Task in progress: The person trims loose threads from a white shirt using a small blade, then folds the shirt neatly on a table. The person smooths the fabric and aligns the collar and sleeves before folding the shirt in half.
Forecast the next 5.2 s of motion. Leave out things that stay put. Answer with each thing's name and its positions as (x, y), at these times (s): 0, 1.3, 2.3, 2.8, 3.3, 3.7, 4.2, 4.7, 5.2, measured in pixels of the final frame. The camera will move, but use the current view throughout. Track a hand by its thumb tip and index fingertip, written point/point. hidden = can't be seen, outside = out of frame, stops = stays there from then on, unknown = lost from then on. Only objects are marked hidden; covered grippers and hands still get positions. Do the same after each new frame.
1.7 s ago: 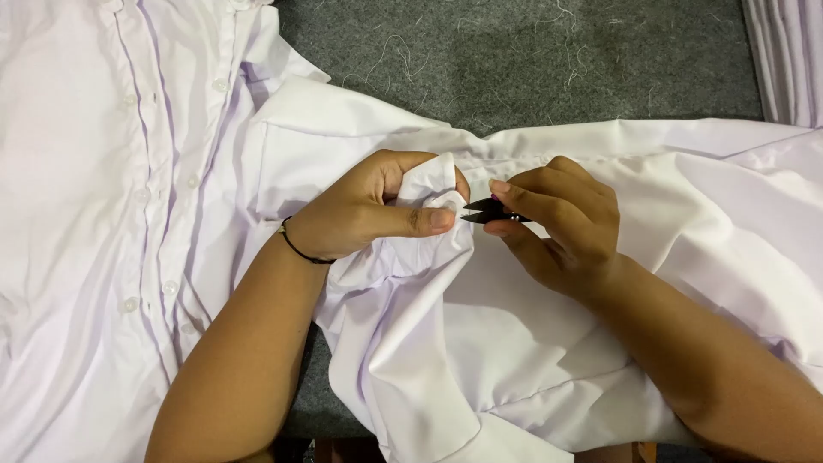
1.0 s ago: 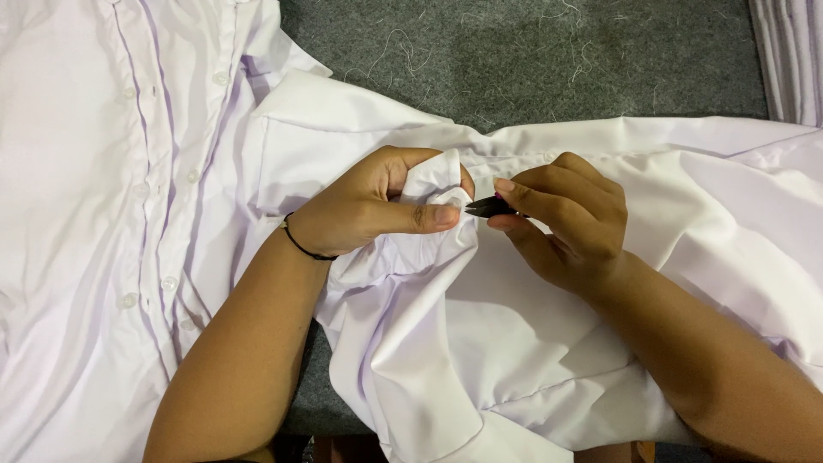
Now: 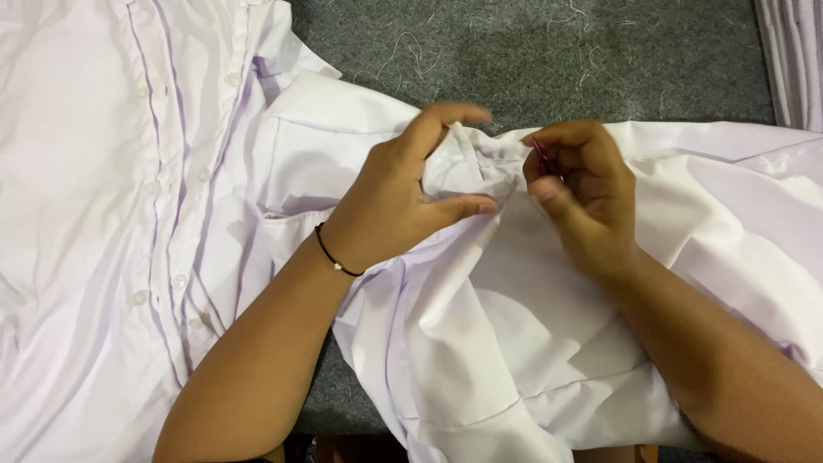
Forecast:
white shirt with crest badge and red-white flag patch: (534, 283) (553, 263) (520, 307) (518, 307) (517, 308) (516, 308) (516, 309) (517, 311) (494, 339)
black and pink thread snips: (544, 158) (683, 84) (465, 241) (463, 238) (464, 239) (464, 240) (465, 239) (466, 245) (445, 266)
left hand: (495, 208)/(483, 118) (402, 217)/(390, 198) (408, 187)/(431, 153) (408, 188)/(425, 166) (410, 190)/(423, 169) (409, 191)/(425, 168) (408, 191)/(425, 167) (409, 191)/(431, 158) (406, 176)/(408, 187)
right hand: (540, 181)/(538, 145) (640, 69)/(643, 93) (463, 241)/(470, 221) (461, 233)/(472, 226) (462, 231)/(474, 228) (465, 230)/(473, 225) (464, 232)/(471, 224) (466, 238)/(473, 229) (435, 277)/(449, 238)

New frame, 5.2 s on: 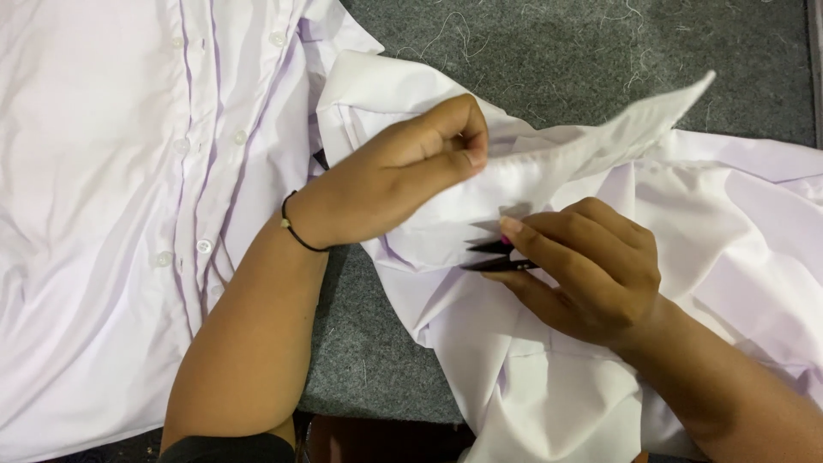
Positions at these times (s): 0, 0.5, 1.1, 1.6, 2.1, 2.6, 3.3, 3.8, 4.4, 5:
white shirt with crest badge and red-white flag patch: (559, 334) (547, 334) (546, 334) (545, 335) (541, 335) (537, 339) (581, 224) (577, 283) (604, 334) (650, 358)
black and pink thread snips: (504, 255) (492, 234) (487, 234) (480, 246) (489, 241) (474, 250) (483, 292) (678, 344) (546, 249) (582, 278)
left hand: (482, 157)/(477, 169) (497, 167)/(482, 179) (496, 173)/(482, 179) (495, 174)/(481, 180) (495, 173)/(481, 184) (494, 174)/(481, 181) (489, 157)/(480, 168) (472, 287)/(418, 284) (413, 269)/(413, 214) (347, 298)/(322, 306)
right hand: (490, 266)/(513, 227) (481, 239)/(498, 208) (480, 232)/(491, 210) (477, 241)/(487, 228) (478, 245)/(493, 219) (468, 247)/(481, 238) (475, 315)/(475, 262) (652, 359)/(647, 286) (529, 270)/(527, 230) (584, 315)/(542, 305)

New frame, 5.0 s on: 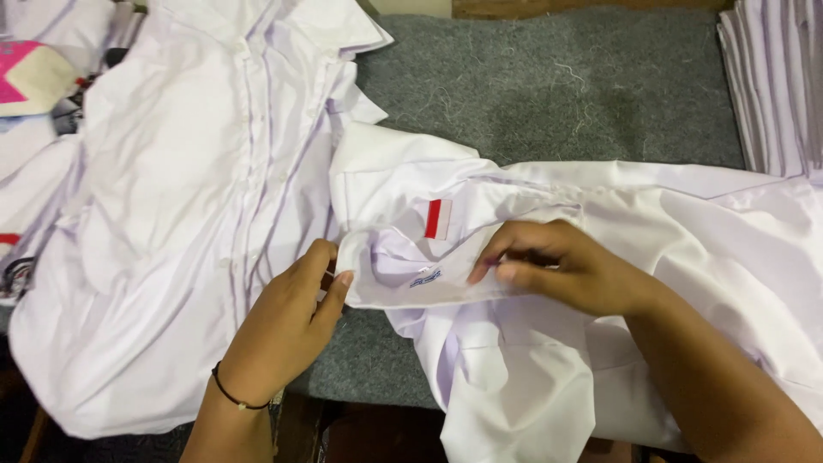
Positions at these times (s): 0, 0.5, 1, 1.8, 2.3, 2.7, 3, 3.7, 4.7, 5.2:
white shirt with crest badge and red-white flag patch: (559, 309) (561, 295) (585, 324) (527, 346) (511, 373) (519, 396) (530, 399) (528, 413) (538, 396) (547, 407)
black and pink thread snips: (517, 260) (556, 117) (564, 124) stops
left hand: (350, 278)/(332, 284) (234, 297)/(237, 274) (377, 338)/(399, 301) (174, 420)/(208, 431) (182, 433)/(175, 379) (234, 374)/(213, 331) (248, 361)/(271, 335) (217, 415)/(274, 391) (394, 255)/(370, 204) (354, 240)/(334, 274)
right hand: (502, 272)/(481, 273) (552, 134)/(558, 112) (600, 186)/(605, 159) (784, 326)/(787, 310) outside (815, 394)/outside outside outside outside outside

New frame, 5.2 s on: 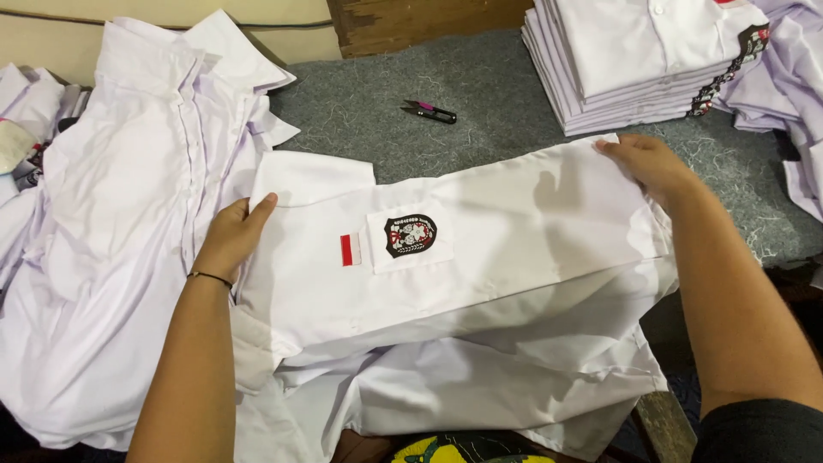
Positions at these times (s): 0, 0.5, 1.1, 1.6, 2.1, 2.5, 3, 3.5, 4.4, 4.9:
left hand: (273, 195)/(263, 226) (249, 191)/(253, 185) (272, 227)/(239, 196) (259, 267)/(237, 297) (256, 290)/(242, 324) (269, 305)/(238, 329) (328, 281)/(307, 248) (369, 247)/(347, 216) (337, 246)/(318, 217) (335, 253)/(320, 219)
right hand: (595, 144)/(623, 159) (627, 142)/(616, 143) (618, 181)/(617, 130) (630, 209)/(668, 222) (651, 207)/(678, 231) (652, 209)/(664, 228) (572, 208)/(577, 188) (473, 212)/(472, 177) (398, 239)/(394, 199) (596, 159)/(624, 134)

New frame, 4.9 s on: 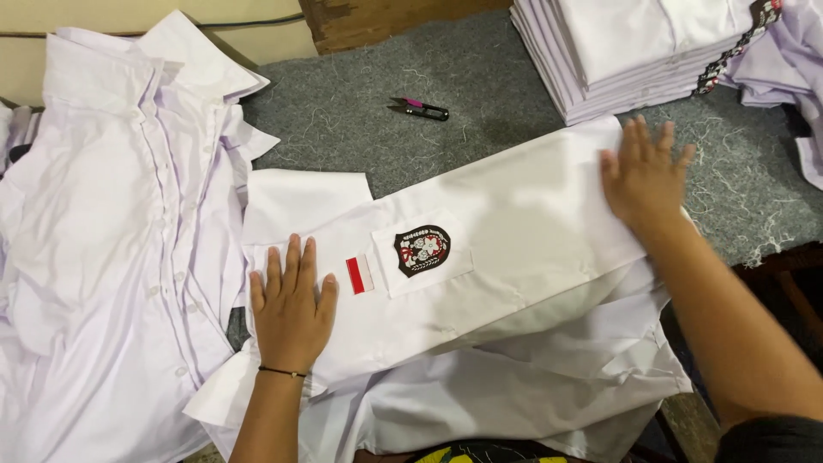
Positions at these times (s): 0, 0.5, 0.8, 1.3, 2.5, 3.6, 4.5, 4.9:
left hand: (329, 279)/(309, 241) (331, 276)/(310, 240) (333, 276)/(312, 238) (330, 274)/(310, 240) (331, 280)/(309, 243) (328, 281)/(308, 247) (327, 282)/(307, 244) (412, 276)/(384, 225)
right hand: (603, 152)/(630, 121) (452, 236)/(447, 195) (617, 181)/(627, 145) (429, 265)/(422, 220) (527, 161)/(532, 124) (380, 269)/(383, 226) (589, 192)/(597, 154) (487, 227)/(489, 193)

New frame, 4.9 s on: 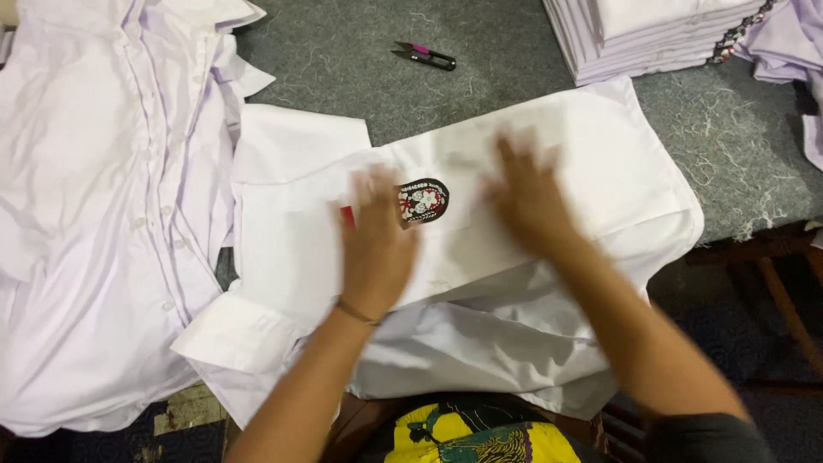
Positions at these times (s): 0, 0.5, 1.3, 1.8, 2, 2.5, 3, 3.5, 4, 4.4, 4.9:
left hand: (410, 228)/(386, 171) (380, 243)/(353, 200) (419, 231)/(394, 181) (268, 237)/(233, 205) (263, 234)/(217, 207) (394, 204)/(372, 162) (325, 207)/(309, 172) (326, 206)/(309, 170) (325, 206)/(309, 171) (321, 208)/(307, 173) (274, 250)/(247, 203)
right hand: (489, 183)/(494, 148) (529, 182)/(533, 142) (441, 206)/(433, 164) (592, 141)/(601, 107) (586, 142)/(602, 111) (421, 181)/(406, 151) (585, 118)/(594, 83) (539, 162)/(539, 113) (649, 125)/(658, 94) (567, 184)/(559, 145) (654, 161)/(664, 131)

